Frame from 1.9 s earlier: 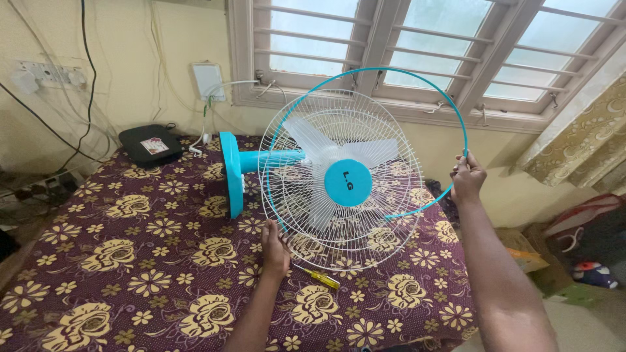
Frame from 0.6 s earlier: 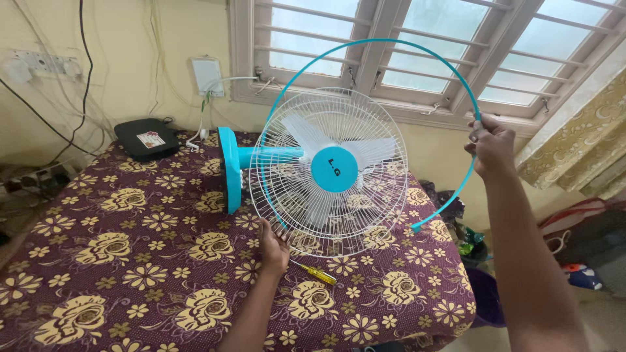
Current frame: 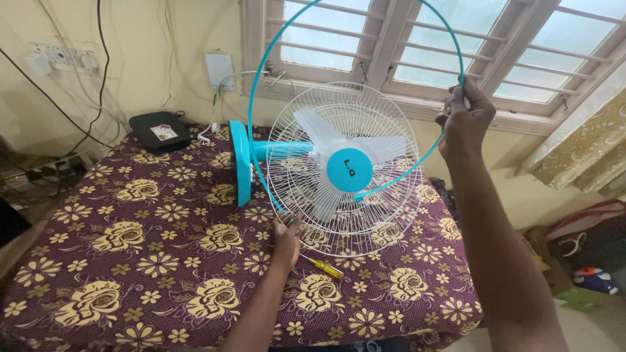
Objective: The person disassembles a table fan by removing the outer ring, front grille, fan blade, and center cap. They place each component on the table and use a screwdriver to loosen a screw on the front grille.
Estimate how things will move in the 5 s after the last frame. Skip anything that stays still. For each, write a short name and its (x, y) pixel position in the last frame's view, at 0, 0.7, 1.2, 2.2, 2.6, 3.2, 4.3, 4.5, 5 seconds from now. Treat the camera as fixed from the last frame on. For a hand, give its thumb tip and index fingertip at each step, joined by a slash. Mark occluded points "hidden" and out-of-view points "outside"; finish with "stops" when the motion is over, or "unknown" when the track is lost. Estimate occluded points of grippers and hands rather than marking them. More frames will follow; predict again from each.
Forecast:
teal plastic outer ring: (357, 98) (369, 82) (365, 93) (356, 112) (359, 116) (360, 136) (331, 127) (323, 136) (269, 155)
left hand: (299, 214)/(287, 212) (309, 216)/(278, 208) (298, 209)/(275, 204) (272, 198)/(271, 200) (269, 199)/(269, 200) (274, 196)/(274, 196) (271, 202)/(261, 184) (262, 217)/(258, 202) (210, 241)/(221, 251)
right hand: (455, 87)/(451, 76) (476, 84)/(481, 65) (467, 107)/(474, 89) (446, 142)/(452, 127) (449, 154)/(455, 141) (445, 185)/(448, 174) (394, 195)/(397, 184) (385, 197)/(384, 188) (357, 205)/(359, 196)

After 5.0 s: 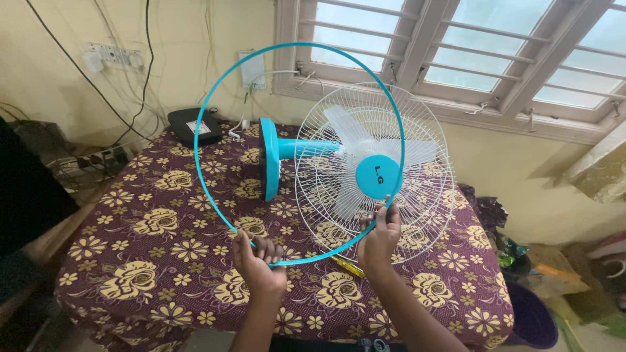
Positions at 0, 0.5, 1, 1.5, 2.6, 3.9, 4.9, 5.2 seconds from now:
teal plastic outer ring: (299, 154) (221, 163) (149, 206) (168, 220) (173, 215) (164, 215) (170, 218) (170, 218)
left hand: (240, 233)/(249, 243) (154, 239)/(165, 251) (65, 274)/(75, 284) (81, 250)/(96, 256) (73, 229)/(61, 256) (90, 239)/(55, 248) (272, 223)/(231, 203) (313, 214)/(274, 198)
right hand: (383, 208)/(386, 198) (312, 227)/(313, 203) (285, 253)/(282, 229) (293, 253)/(284, 250) (290, 258)/(283, 256) (290, 257)/(286, 253) (382, 232)/(405, 215) (430, 226)/(466, 221)

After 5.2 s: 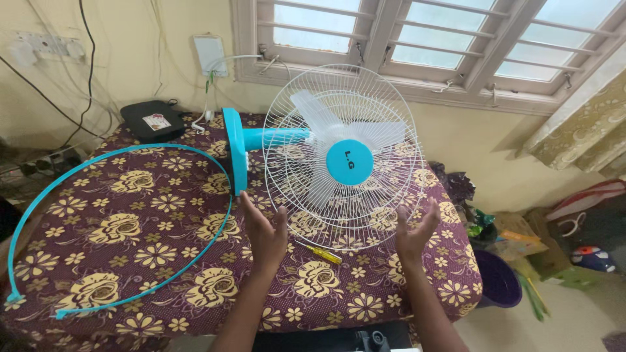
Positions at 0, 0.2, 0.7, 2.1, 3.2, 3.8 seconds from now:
white wire front grille with teal LG badge: (349, 162) (349, 162) (351, 162) (337, 153) (345, 142) (342, 141)
teal table fan body with blades and rear grille: (311, 135) (311, 135) (316, 136) (312, 128) (313, 121) (309, 120)
left hand: (283, 206)/(240, 193) (298, 210)/(260, 200) (269, 199)/(224, 191) (263, 171)/(228, 167) (232, 202)/(214, 194) (243, 215)/(240, 214)
right hand: (402, 207)/(435, 198) (416, 203)/(429, 207) (408, 198)/(407, 203) (385, 198)/(387, 202) (395, 181)/(388, 185) (390, 180)/(387, 185)

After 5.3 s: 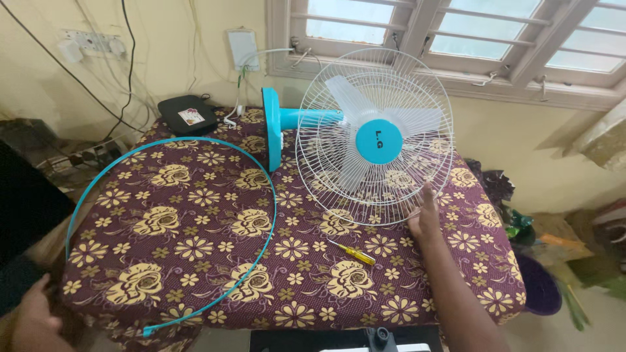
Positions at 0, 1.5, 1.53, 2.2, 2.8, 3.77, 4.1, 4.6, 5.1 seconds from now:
teal plastic outer ring: (172, 225) (193, 222) (193, 222) (187, 224) (190, 222) (190, 217) (190, 202) (185, 197) (180, 199)
left hand: (43, 274)/(54, 283) (175, 231)/(163, 224) (174, 232)/(161, 226) (146, 235)/(93, 228) (117, 248)/(100, 250) (121, 252)/(111, 258) (112, 258)/(104, 257) (118, 254)/(118, 258) (119, 252)/(119, 259)
right hand: (429, 184)/(425, 187) (426, 186)/(423, 191) (426, 185)/(423, 191) (428, 186)/(425, 189) (427, 185)/(435, 196) (242, 284)/(230, 261) (223, 268)/(227, 262) (219, 253)/(223, 247) (225, 252)/(228, 243)

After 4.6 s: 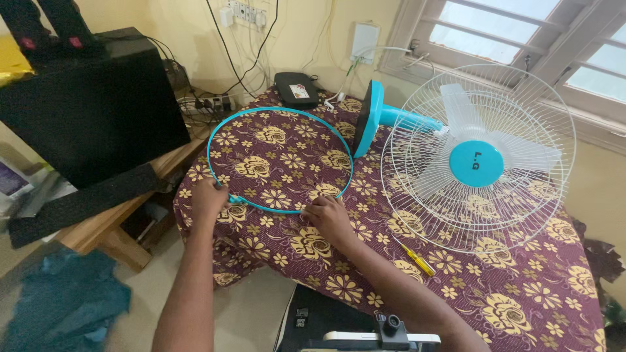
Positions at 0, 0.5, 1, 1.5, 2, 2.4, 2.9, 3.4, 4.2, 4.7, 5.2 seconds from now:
teal plastic outer ring: (281, 160) (277, 160) (280, 161) (280, 161) (276, 163) (276, 162) (273, 159) (271, 162) (264, 169) (272, 172) (272, 172)
left hand: (227, 186)/(225, 190) (228, 185)/(226, 190) (232, 187)/(226, 196) (251, 201)/(239, 203) (246, 212)/(228, 202) (237, 213)/(228, 210) (235, 214)/(226, 210) (249, 218)/(232, 206) (277, 235)/(244, 199) (365, 229)/(336, 184) (414, 228)/(389, 188)
right hand: (302, 214)/(305, 211) (307, 214)/(311, 209) (307, 215)/(311, 210) (303, 217)/(313, 211) (305, 225)/(311, 207) (316, 217)/(317, 205) (313, 209)/(314, 191) (317, 213)/(322, 193) (320, 223)/(327, 197) (416, 215)/(438, 196) (528, 228)/(523, 235)

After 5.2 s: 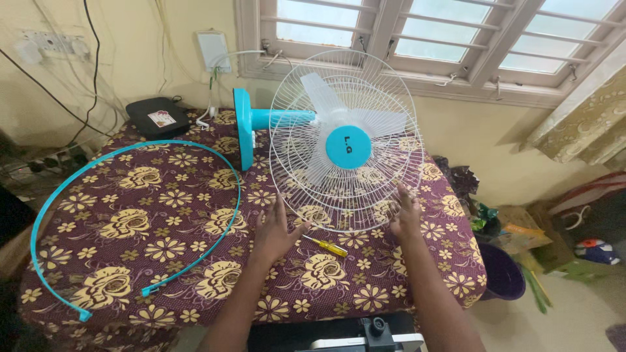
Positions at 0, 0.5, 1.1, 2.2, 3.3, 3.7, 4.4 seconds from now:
white wire front grille with teal LG badge: (348, 147) (362, 141) (448, 149) (447, 165) (480, 194) (450, 218) (448, 229)
left hand: (310, 224)/(277, 194) (311, 214)/(282, 185) (314, 194)/(313, 195) (306, 191)/(306, 191) (346, 244)/(335, 218) (352, 250)/(340, 221) (351, 251)/(340, 224)
right hand: (399, 186)/(400, 191) (424, 189)/(421, 193) (514, 217)/(504, 227) (513, 229)/(512, 241) (503, 264)/(534, 279) (471, 287)/(496, 291) (474, 306)/(480, 286)

